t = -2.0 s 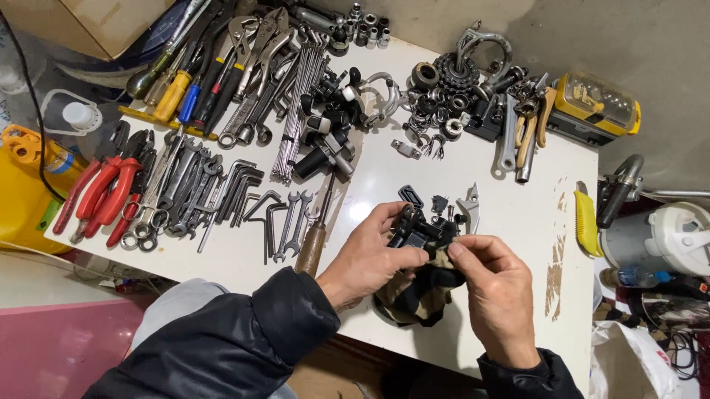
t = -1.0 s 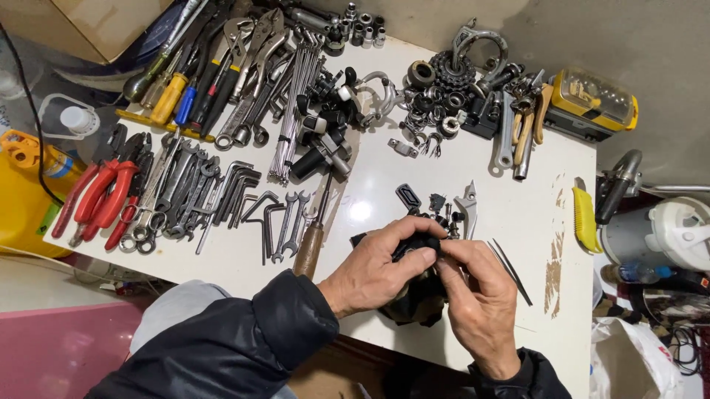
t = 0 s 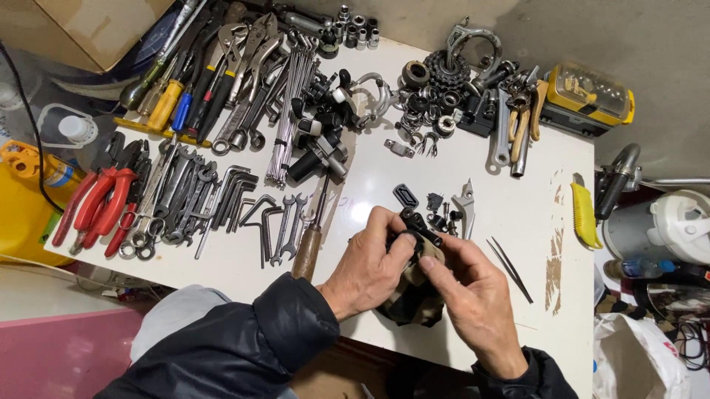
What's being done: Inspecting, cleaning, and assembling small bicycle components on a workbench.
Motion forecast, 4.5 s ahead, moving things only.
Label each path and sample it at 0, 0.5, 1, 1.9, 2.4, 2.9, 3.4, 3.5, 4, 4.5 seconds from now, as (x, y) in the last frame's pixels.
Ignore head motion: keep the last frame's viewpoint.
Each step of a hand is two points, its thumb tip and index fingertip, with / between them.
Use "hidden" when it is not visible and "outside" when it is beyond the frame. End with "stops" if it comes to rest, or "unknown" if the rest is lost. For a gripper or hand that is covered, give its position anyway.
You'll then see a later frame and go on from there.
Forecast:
black brake master cylinder body: (418, 231) (420, 236) (420, 240) (416, 248) (418, 237) (421, 256) (404, 252) (403, 252) (405, 261) (409, 267)
tan and black cloth rag: (413, 293) (417, 296) (417, 299) (420, 297) (416, 296) (421, 300) (424, 285) (424, 286) (429, 288) (422, 296)
left hand: (409, 235)/(401, 235) (412, 239)/(398, 244) (410, 237)/(396, 241) (430, 248)/(425, 250) (410, 232)/(393, 242) (417, 236)/(397, 247) (412, 221)/(423, 228) (411, 227)/(431, 235) (412, 217)/(431, 247) (416, 221)/(427, 257)
right hand: (426, 262)/(429, 238) (434, 263)/(433, 240) (434, 265)/(435, 247) (436, 264)/(434, 247) (431, 266)/(433, 245) (453, 274)/(437, 254) (455, 258)/(454, 225) (452, 260)/(453, 221) (460, 256)/(457, 237) (444, 253)/(447, 237)

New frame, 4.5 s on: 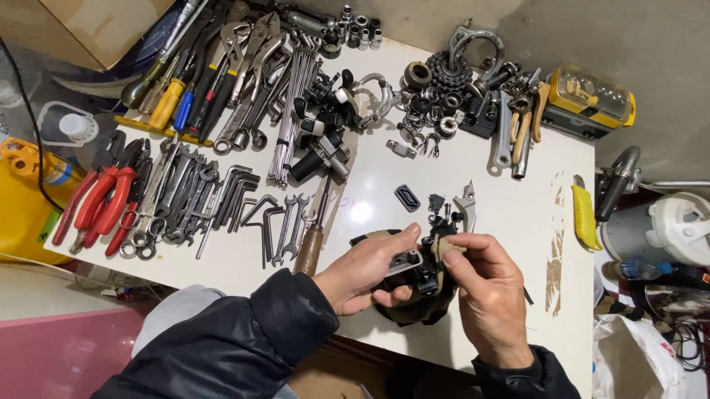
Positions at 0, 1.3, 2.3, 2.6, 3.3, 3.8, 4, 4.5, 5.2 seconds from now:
black brake master cylinder body: (412, 269) (412, 278) (413, 287) (411, 286) (414, 280) (412, 253) (411, 257) (418, 240) (401, 244)
tan and black cloth rag: (425, 299) (429, 293) (419, 256) (429, 271) (434, 269) (420, 296) (420, 298) (423, 291) (426, 286)
left hand: (420, 224)/(430, 260) (417, 229)/(430, 259) (424, 246)/(426, 265) (424, 240)/(434, 268) (428, 231)/(444, 259) (420, 245)/(388, 212) (422, 237)/(420, 243) (431, 250)/(422, 230) (408, 219)/(399, 231)
right hand: (447, 256)/(450, 240) (439, 266)/(441, 256) (428, 256)/(428, 238) (439, 271)/(435, 242) (441, 257)/(432, 244) (451, 265)/(443, 254) (441, 280)/(437, 266) (444, 263)/(438, 254) (472, 249)/(458, 239)

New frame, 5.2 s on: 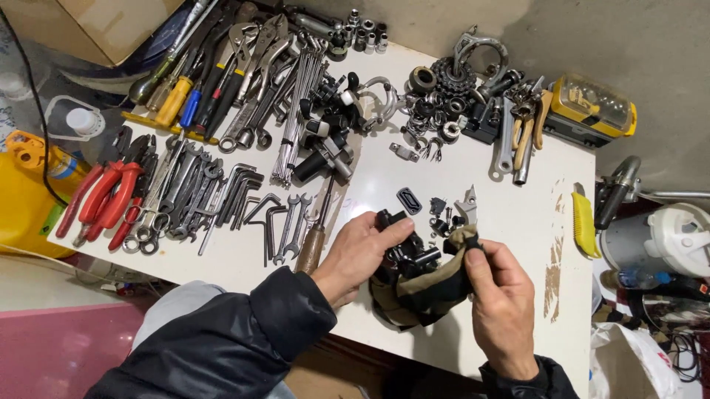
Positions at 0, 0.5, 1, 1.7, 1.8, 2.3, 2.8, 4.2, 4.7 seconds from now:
tan and black cloth rag: (427, 288) (413, 297) (413, 299) (419, 299) (420, 301) (421, 298) (413, 296) (402, 308) (399, 312)
left hand: (410, 221)/(401, 233) (415, 230)/(392, 243) (419, 232)/(396, 241) (421, 237)/(401, 232) (423, 238)/(401, 232) (420, 233)/(400, 231) (417, 229)/(397, 226) (410, 236)/(397, 238) (410, 239)/(396, 243)
right hand: (474, 252)/(460, 242) (428, 276)/(429, 263) (432, 275)/(434, 272) (435, 268)/(437, 261) (437, 268)/(439, 258) (446, 252)/(449, 248) (440, 260)/(462, 233) (426, 277)/(426, 266) (423, 287)/(422, 278)

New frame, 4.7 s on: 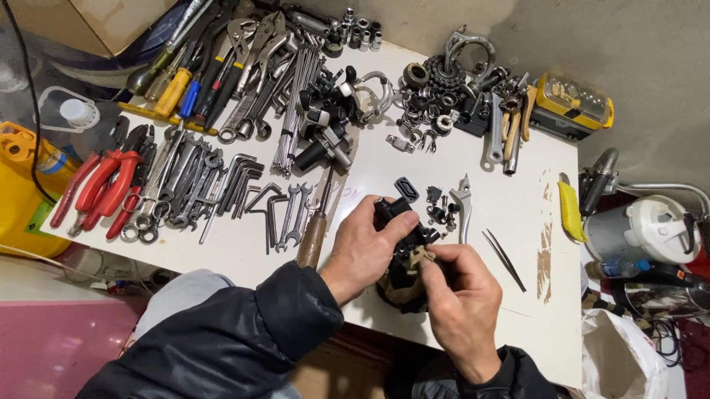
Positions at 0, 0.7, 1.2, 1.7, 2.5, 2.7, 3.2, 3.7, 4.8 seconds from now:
black brake master cylinder body: (402, 231) (399, 223) (395, 222) (390, 215) (388, 223) (394, 226) (400, 231) (397, 230) (395, 227)
tan and black cloth rag: (404, 285) (409, 280) (404, 279) (403, 273) (396, 272) (410, 272) (412, 273) (402, 278) (417, 278)
left hand: (413, 214)/(399, 220) (408, 210)/(396, 210) (405, 202)/(392, 210) (394, 188)/(368, 200) (375, 200)/(385, 199) (373, 182)/(387, 199) (402, 190)/(421, 226) (393, 191)/(402, 225) (417, 210)/(395, 205)
right hand: (426, 260)/(425, 252) (431, 238)/(433, 231) (424, 245)/(421, 237) (428, 239)/(424, 229) (415, 238)/(409, 232) (443, 226)/(444, 214) (436, 237)/(440, 225) (423, 239)/(418, 238) (427, 255)/(429, 258)

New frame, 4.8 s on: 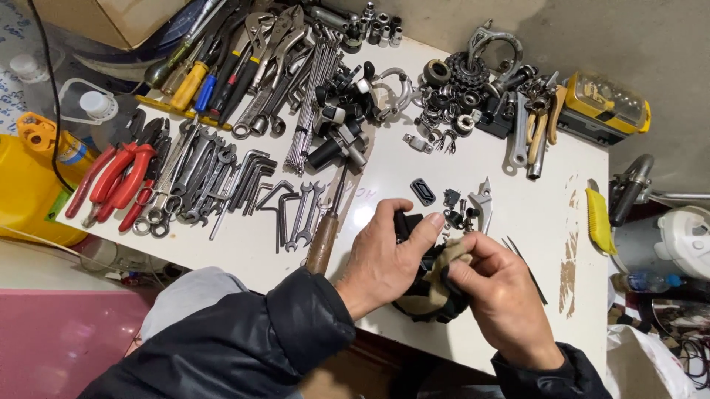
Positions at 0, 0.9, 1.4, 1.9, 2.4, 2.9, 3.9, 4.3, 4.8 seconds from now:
black brake master cylinder body: (412, 233) (404, 232) (402, 230) (406, 234) (401, 228) (399, 233) (402, 231) (408, 234) (408, 217)
tan and black cloth rag: (433, 288) (425, 287) (405, 292) (467, 246) (445, 267) (434, 278) (435, 281) (460, 267) (436, 280)
left hand: (436, 216)/(411, 209) (397, 188)/(390, 203) (396, 187)/(393, 202) (406, 191)/(393, 200) (425, 211)/(405, 219) (424, 217)/(419, 234) (425, 222)/(411, 222) (409, 198)/(397, 192) (428, 215)/(408, 185)
right hand: (444, 264)/(447, 267) (447, 254)/(438, 245) (419, 291)/(398, 278) (480, 235)/(469, 232) (450, 241)/(448, 245) (442, 255)/(448, 250) (440, 265)/(448, 252) (463, 257)/(470, 212) (436, 254)/(431, 229)

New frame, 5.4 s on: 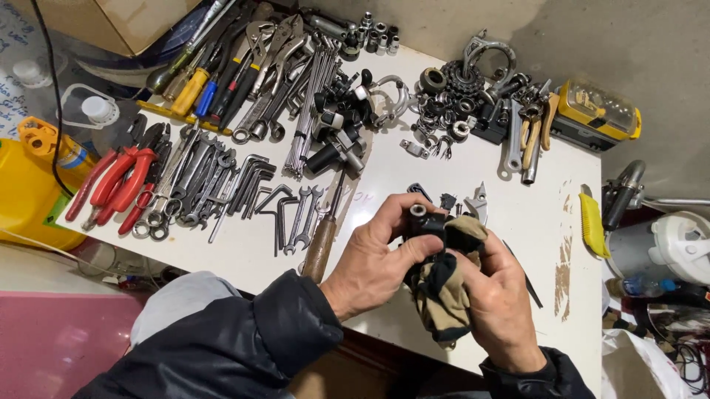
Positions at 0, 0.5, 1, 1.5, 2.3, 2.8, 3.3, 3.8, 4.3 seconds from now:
black brake master cylinder body: (424, 224) (410, 243) (422, 235) (414, 233) (416, 236) (420, 227) (414, 230) (420, 231) (423, 230)
tan and black cloth rag: (445, 279) (442, 252) (444, 268) (465, 251) (454, 265) (456, 237) (455, 238) (465, 264) (465, 263)
left hand: (437, 241)/(435, 210) (416, 208)/(427, 219) (426, 252)/(429, 208) (417, 248)/(407, 201) (415, 255)/(417, 202) (422, 253)/(426, 200) (433, 251)/(433, 198) (422, 245)/(444, 207) (422, 243)/(439, 211)
right hand: (445, 251)/(444, 227) (447, 257)/(457, 263) (455, 252)/(458, 256) (481, 238)/(481, 229) (465, 236)/(469, 230) (478, 233)/(467, 222) (455, 246)/(461, 197) (437, 280)/(461, 224) (437, 289)/(461, 239)

